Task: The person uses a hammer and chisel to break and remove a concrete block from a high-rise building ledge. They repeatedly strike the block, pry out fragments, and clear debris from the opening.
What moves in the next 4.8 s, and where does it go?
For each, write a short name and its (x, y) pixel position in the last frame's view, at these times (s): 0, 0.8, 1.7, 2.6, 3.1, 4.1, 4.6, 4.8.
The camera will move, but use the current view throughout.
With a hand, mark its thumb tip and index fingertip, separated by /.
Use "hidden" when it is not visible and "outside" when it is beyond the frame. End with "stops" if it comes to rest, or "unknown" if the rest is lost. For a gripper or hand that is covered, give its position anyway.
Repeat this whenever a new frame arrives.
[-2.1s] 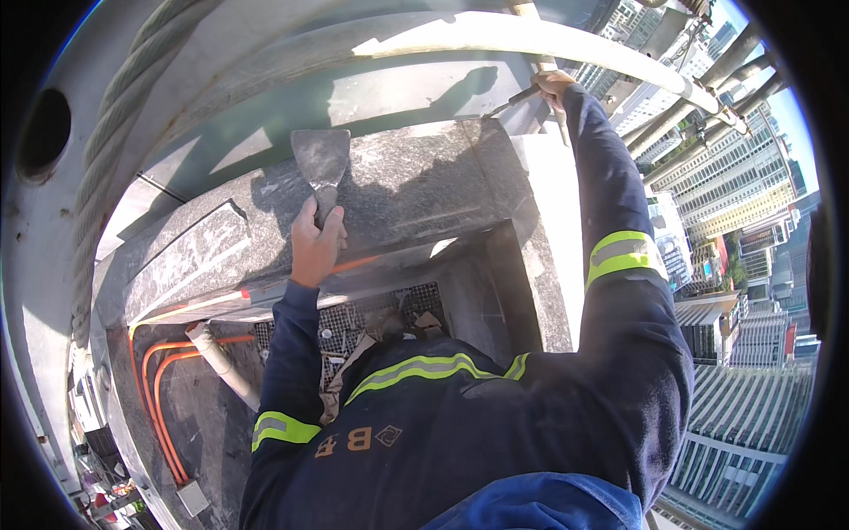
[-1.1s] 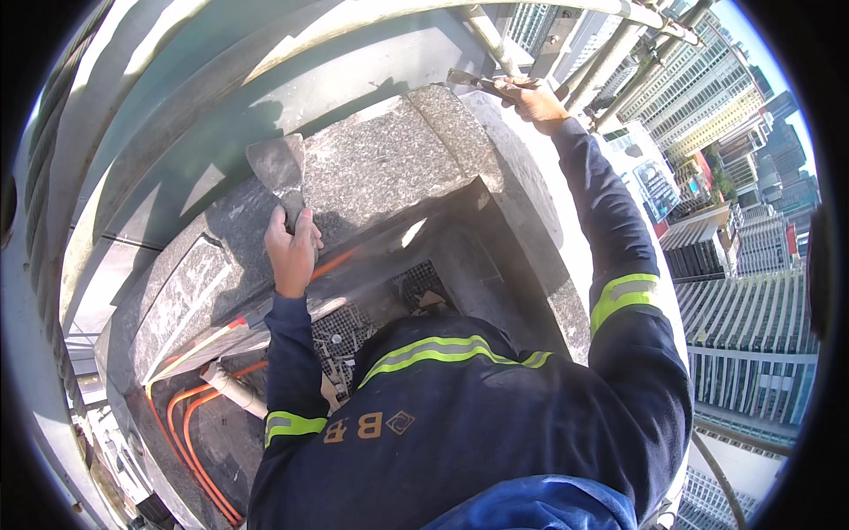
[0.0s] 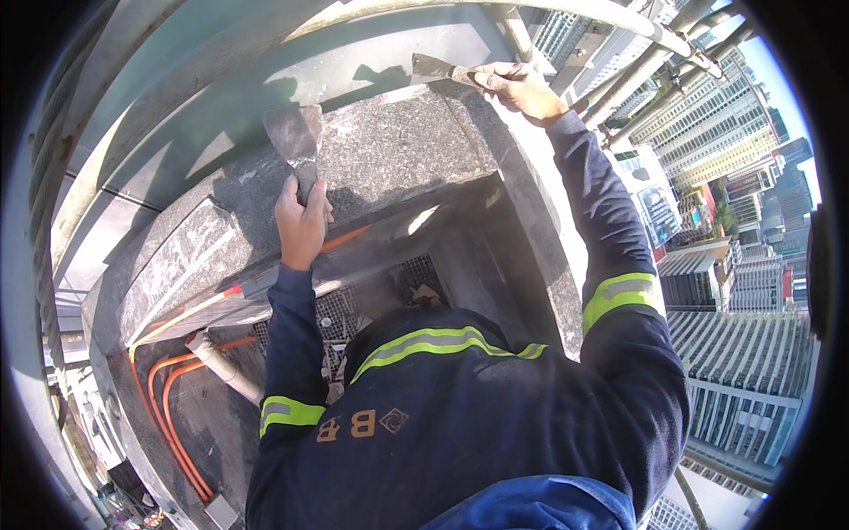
narrow-blade metal putty knife: (454, 73) (504, 132) (465, 83) (515, 149) (494, 98) (513, 158) (511, 178) (532, 147)
right hand: (478, 80)/(469, 81) (523, 138)/(518, 128) (479, 91)/(479, 82) (518, 160)/(510, 143) (505, 104)/(502, 95) (526, 162)/(515, 146) (537, 191)/(528, 173) (554, 164)/(550, 151)

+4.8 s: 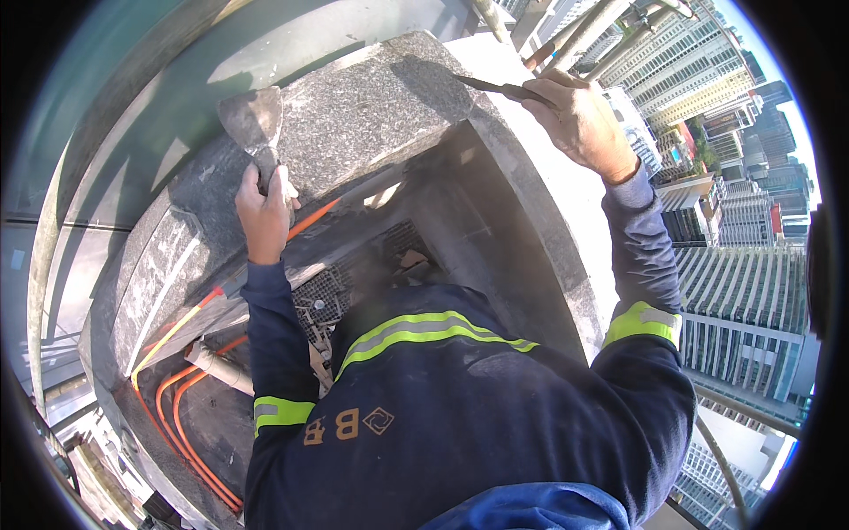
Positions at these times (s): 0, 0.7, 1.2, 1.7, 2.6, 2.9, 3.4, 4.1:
wide-blade metal scraper: (259, 134) (273, 133) (277, 133) (282, 136) (280, 139) (285, 134) (281, 137) (274, 138)
narrow-blade metal putty knife: (504, 90) (458, 163) (438, 141) (431, 164) (421, 176) (514, 143) (508, 120) (496, 122)
right hand: (530, 106)/(524, 93) (452, 188)/(451, 167) (415, 161)/(435, 144) (411, 179)/(418, 164) (403, 203)/(410, 186) (524, 174)/(537, 154) (525, 140)/(522, 117) (515, 144)/(512, 120)

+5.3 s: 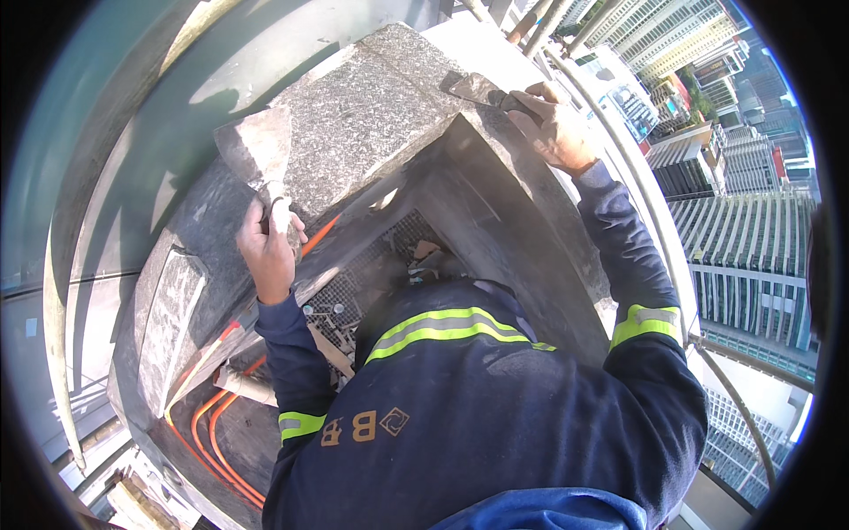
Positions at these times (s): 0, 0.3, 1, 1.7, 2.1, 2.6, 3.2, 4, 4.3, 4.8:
narrow-blade metal putty knife: (494, 95) (482, 105) (489, 107) (488, 105) (484, 115) (511, 107) (510, 98) (495, 99) (496, 102) (516, 104)
right hand: (513, 117)/(510, 94) (506, 125)/(506, 103) (506, 128)/(509, 106) (507, 130)/(509, 106) (506, 138)/(509, 114) (524, 129)/(530, 116) (523, 119)/(516, 100) (522, 111)/(509, 94) (520, 116)/(508, 97) (542, 105)/(527, 93)

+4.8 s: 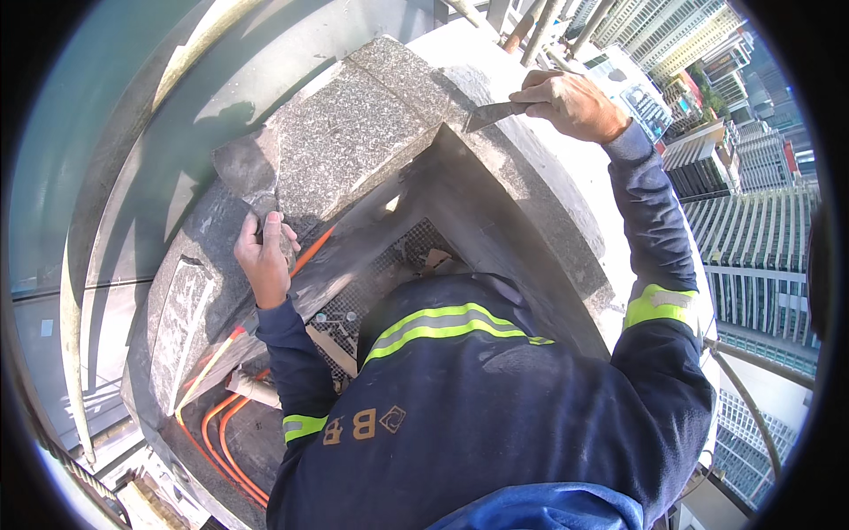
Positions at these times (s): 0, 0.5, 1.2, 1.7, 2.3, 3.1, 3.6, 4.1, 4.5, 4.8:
wide-blade metal scraper: (255, 183) (431, 204) (453, 260) (441, 267) (470, 340) (354, 263) (340, 264) (353, 263) (363, 259) (369, 257)
narrow-blade metal putty knife: (504, 110) (446, 133) (488, 237) (540, 322) (540, 370) (469, 129) (408, 124) (406, 115) (413, 126) (424, 114)
left hand: (272, 212)/(279, 211) (404, 241)/(425, 254) (422, 272)/(448, 289) (443, 311)/(441, 301) (474, 371)/(467, 355) (353, 296)/(337, 274) (336, 297)/(325, 280) (349, 295)/(336, 273) (359, 291)/(347, 269) (359, 287)/(349, 266)
right hand: (530, 109)/(515, 98) (473, 188)/(459, 163) (477, 281)/(481, 251) (554, 354)/(537, 330) (547, 396)/(534, 374) (489, 101)/(490, 103) (336, 143)/(340, 132) (329, 139)/(335, 137) (323, 122)/(334, 116) (340, 114)/(348, 112)

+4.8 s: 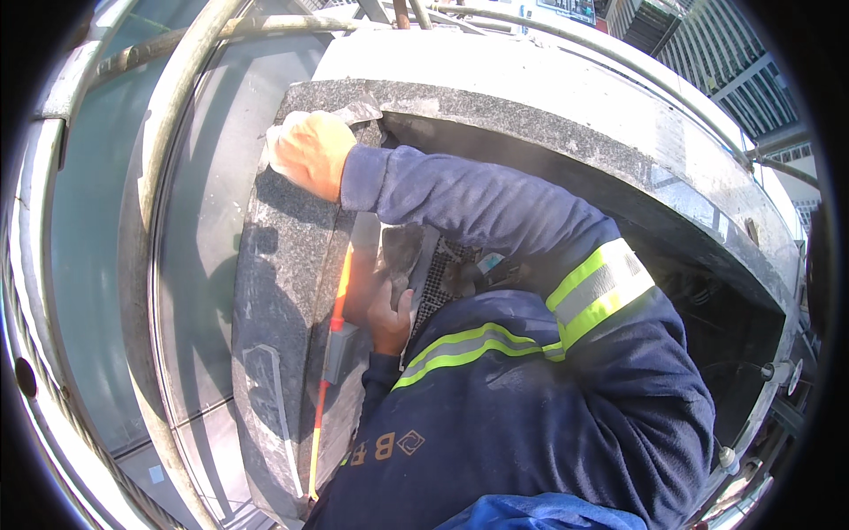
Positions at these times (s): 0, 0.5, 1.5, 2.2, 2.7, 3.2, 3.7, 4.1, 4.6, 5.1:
wide-blade metal scraper: (401, 261) (400, 265) (404, 265) (396, 266) (391, 267) (463, 375) (478, 378) (486, 418) (501, 463) hidden
narrow-blade metal putty knife: (352, 115) (348, 117) hidden (345, 123) (337, 125) (431, 291) (467, 346) (470, 400) (416, 183) (386, 133)
left hand: (408, 291)/(390, 279) (407, 297)/(390, 284) (410, 295)/(391, 284) (409, 292)/(390, 283) (417, 292)/(397, 286) (492, 394)/(498, 378) (499, 392)/(505, 380) (506, 431)/(507, 419) (500, 471)/(508, 462) (542, 464)/(554, 457)
right hand: (290, 159)/(296, 154) (283, 153)/(288, 152) (269, 153)/(274, 146) (306, 176)/(305, 163) (351, 103)/(336, 81) (466, 316)/(460, 307) (496, 353)/(484, 340) (501, 407)/(497, 396) (430, 200)/(430, 208) (392, 144)/(397, 154)

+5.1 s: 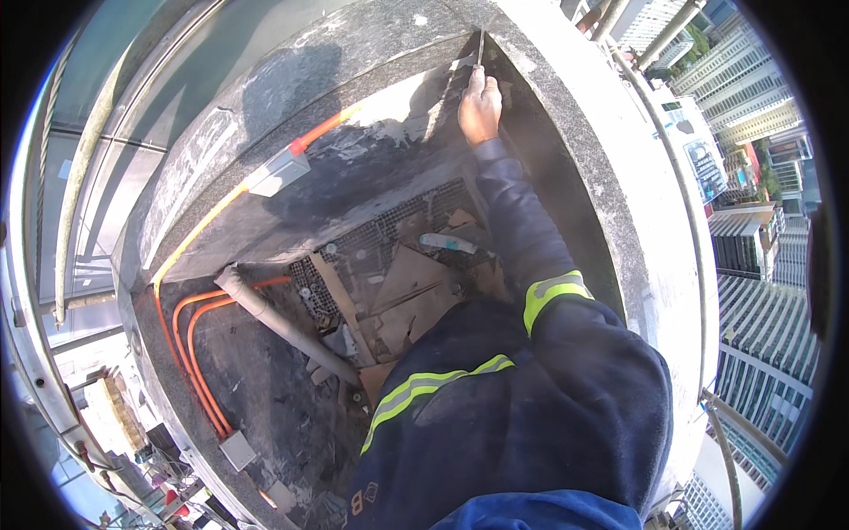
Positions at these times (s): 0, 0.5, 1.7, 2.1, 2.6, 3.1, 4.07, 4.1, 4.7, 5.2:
wide-blade metal scraper: hidden hidden (338, 388) (320, 334) (291, 413) (287, 412) (306, 405) (311, 398) (306, 371) (315, 357)
narrow-blade metal putty knife: (479, 64) (455, 81) (410, 126) (299, 305) (297, 396) (266, 379) (293, 386) (293, 374) (301, 355) (305, 326)
left hand: (340, 426)/(354, 429) (316, 404)/(333, 413) (341, 390)/(356, 393) (331, 361)/(351, 358) (310, 424)/(319, 414) (308, 425)/(314, 411) (318, 422)/(342, 423) (324, 419)/(349, 420) (318, 395)/(340, 399) (323, 387)/(345, 394)
right hand: (475, 73)/(470, 85) (459, 90)/(458, 100) (417, 133)/(422, 138) (311, 312)/(322, 317) (327, 396)/(302, 395) (277, 377)/(289, 383) (304, 387)/(317, 403) (302, 375)/(313, 394) (314, 351)/(323, 372) (318, 346)/(326, 350)

